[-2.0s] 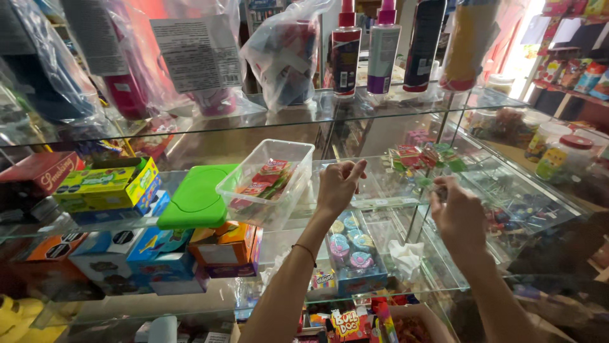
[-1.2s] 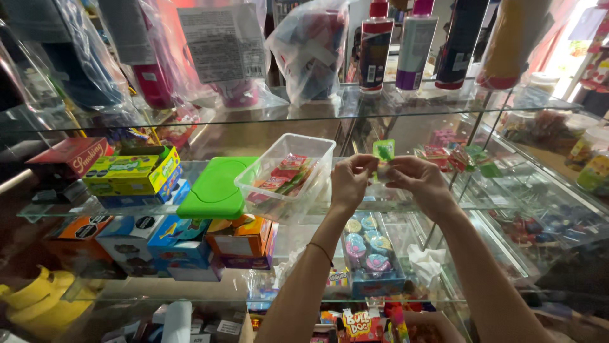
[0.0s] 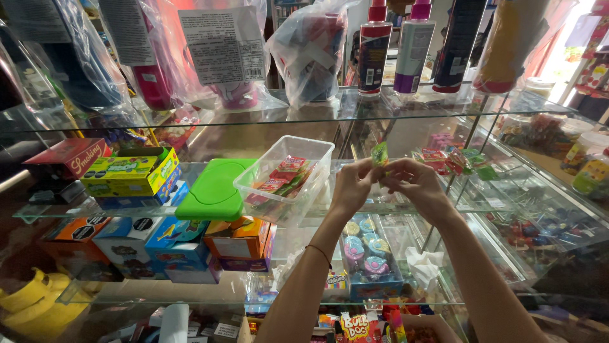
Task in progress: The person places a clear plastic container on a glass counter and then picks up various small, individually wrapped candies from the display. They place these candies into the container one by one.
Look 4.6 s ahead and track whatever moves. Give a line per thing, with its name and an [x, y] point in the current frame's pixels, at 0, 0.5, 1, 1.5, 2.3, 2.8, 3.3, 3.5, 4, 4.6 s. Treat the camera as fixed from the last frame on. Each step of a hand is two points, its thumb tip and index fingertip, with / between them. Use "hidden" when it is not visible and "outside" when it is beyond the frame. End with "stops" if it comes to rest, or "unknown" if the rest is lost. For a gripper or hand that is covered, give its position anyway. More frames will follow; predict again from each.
green candy packet: [380, 157] [382, 163] [390, 161] [302, 152] [298, 170] [294, 187] stops
green candy packet: [486, 172] [486, 172] [486, 172] [486, 172] [486, 172] [467, 158] [447, 142] [439, 136] [375, 159] [378, 159]
left hand: [383, 170]/[387, 166] [378, 166]/[381, 164] [373, 166]/[376, 168] [295, 152]/[296, 152] [362, 157]/[366, 152] [376, 166]/[377, 188] [374, 165]/[376, 187] [374, 165]/[376, 184] [375, 175]/[375, 170] [375, 175]/[374, 169]
right hand: [379, 184]/[384, 168] [384, 176]/[391, 168] [397, 169]/[401, 162] [392, 172]/[398, 170] [390, 175]/[394, 171] [459, 176]/[463, 165] [484, 167]/[488, 156] [452, 154]/[463, 135] [387, 179]/[388, 162] [388, 178]/[387, 164]

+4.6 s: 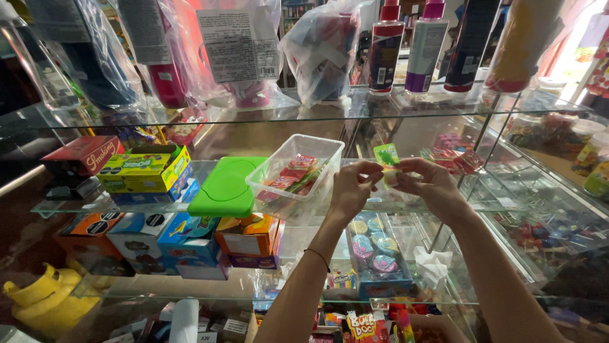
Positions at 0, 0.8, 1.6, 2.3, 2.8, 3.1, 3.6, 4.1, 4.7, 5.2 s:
green candy packet: [387, 158] [390, 169] [385, 172] [308, 169] [314, 172] [314, 166] stops
red candy packet: hidden hidden hidden hidden hidden hidden hidden hidden [428, 164] [387, 149]
left hand: [384, 173]/[383, 168] [381, 170]/[386, 167] [390, 174]/[385, 164] [312, 174]/[304, 172] [315, 167]/[313, 158] [411, 161]/[398, 172] [389, 159]/[393, 177] [385, 158]/[390, 175] [383, 161]/[389, 177] [386, 156]/[387, 163]
right hand: [397, 177]/[396, 163] [392, 184]/[393, 158] [407, 169]/[393, 165] [408, 172]/[393, 165] [405, 172]/[395, 165] [402, 173]/[395, 163] [417, 166]/[417, 156] [437, 164]/[433, 156] [436, 170]/[436, 155] [396, 159]/[401, 148]

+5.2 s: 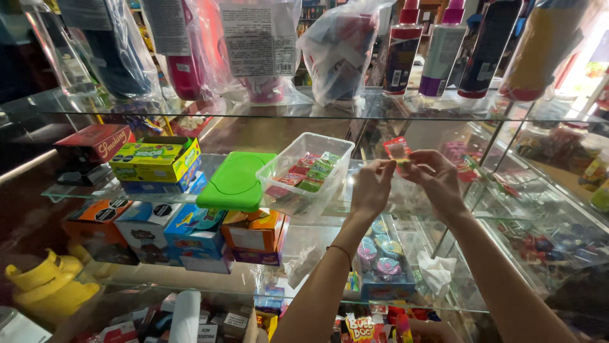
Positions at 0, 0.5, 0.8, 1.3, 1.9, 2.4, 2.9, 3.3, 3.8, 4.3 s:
red candy packet: [398, 154] [401, 165] [400, 165] [403, 168] [400, 164] [400, 165] [403, 167] [319, 151] [314, 170] [313, 170]
left hand: [397, 161]/[396, 168] [392, 166]/[394, 169] [394, 167]/[390, 167] [401, 172]/[397, 170] [397, 167]/[399, 167] [396, 171]/[405, 168] [396, 174]/[401, 170] [307, 160]/[305, 157] [309, 179]/[305, 171] [299, 158]/[307, 147]
right hand: [406, 164]/[412, 154] [405, 166]/[401, 163] [404, 165]/[402, 163] [406, 169]/[407, 166] [403, 173]/[409, 167] [402, 168]/[401, 157] [421, 159]/[408, 157] [418, 160]/[406, 159] [418, 159]/[411, 159] [477, 182]/[488, 166]

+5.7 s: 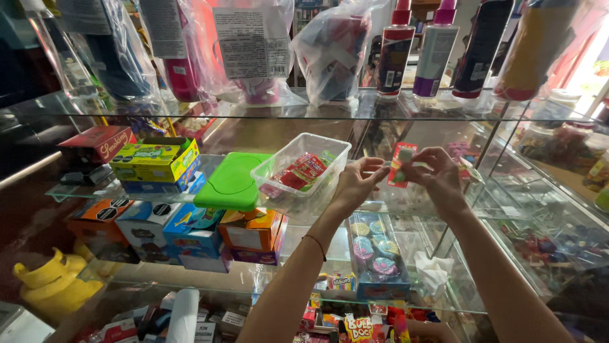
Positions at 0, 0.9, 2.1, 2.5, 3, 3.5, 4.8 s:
red candy packet: [402, 165] [392, 176] [391, 170] [391, 171] [400, 154] [308, 158] [308, 165]
left hand: [392, 168]/[385, 162] [386, 177]/[386, 170] [390, 180]/[394, 173] [389, 177]/[393, 173] [380, 164]/[385, 158] [300, 158]/[301, 154] [410, 173]/[397, 189]
right hand: [401, 165]/[418, 154] [399, 177]/[397, 163] [400, 178]/[403, 168] [401, 179]/[402, 169] [409, 165]/[408, 164] [410, 165]/[409, 163] [419, 172]/[427, 162]

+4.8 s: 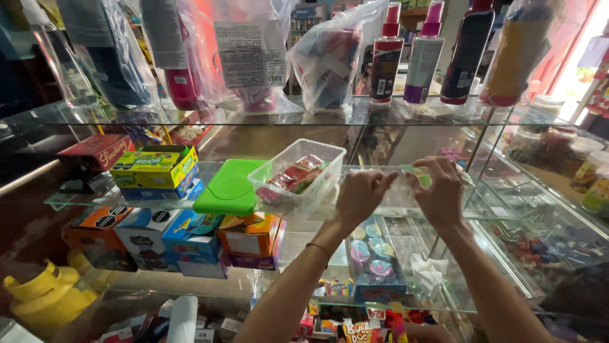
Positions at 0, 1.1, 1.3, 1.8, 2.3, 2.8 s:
green and purple candy packet: [422, 176] [405, 152] [391, 154] [382, 160] [384, 160] [388, 159]
left hand: [399, 176]/[387, 191] [388, 171]/[381, 180] [390, 174]/[384, 174] [388, 181]/[384, 176] [386, 181]/[384, 175] [389, 177]/[387, 171]
right hand: [408, 175]/[415, 166] [415, 165]/[410, 155] [404, 163]/[396, 154] [397, 171]/[393, 163] [397, 173]/[394, 163] [393, 172]/[399, 167]

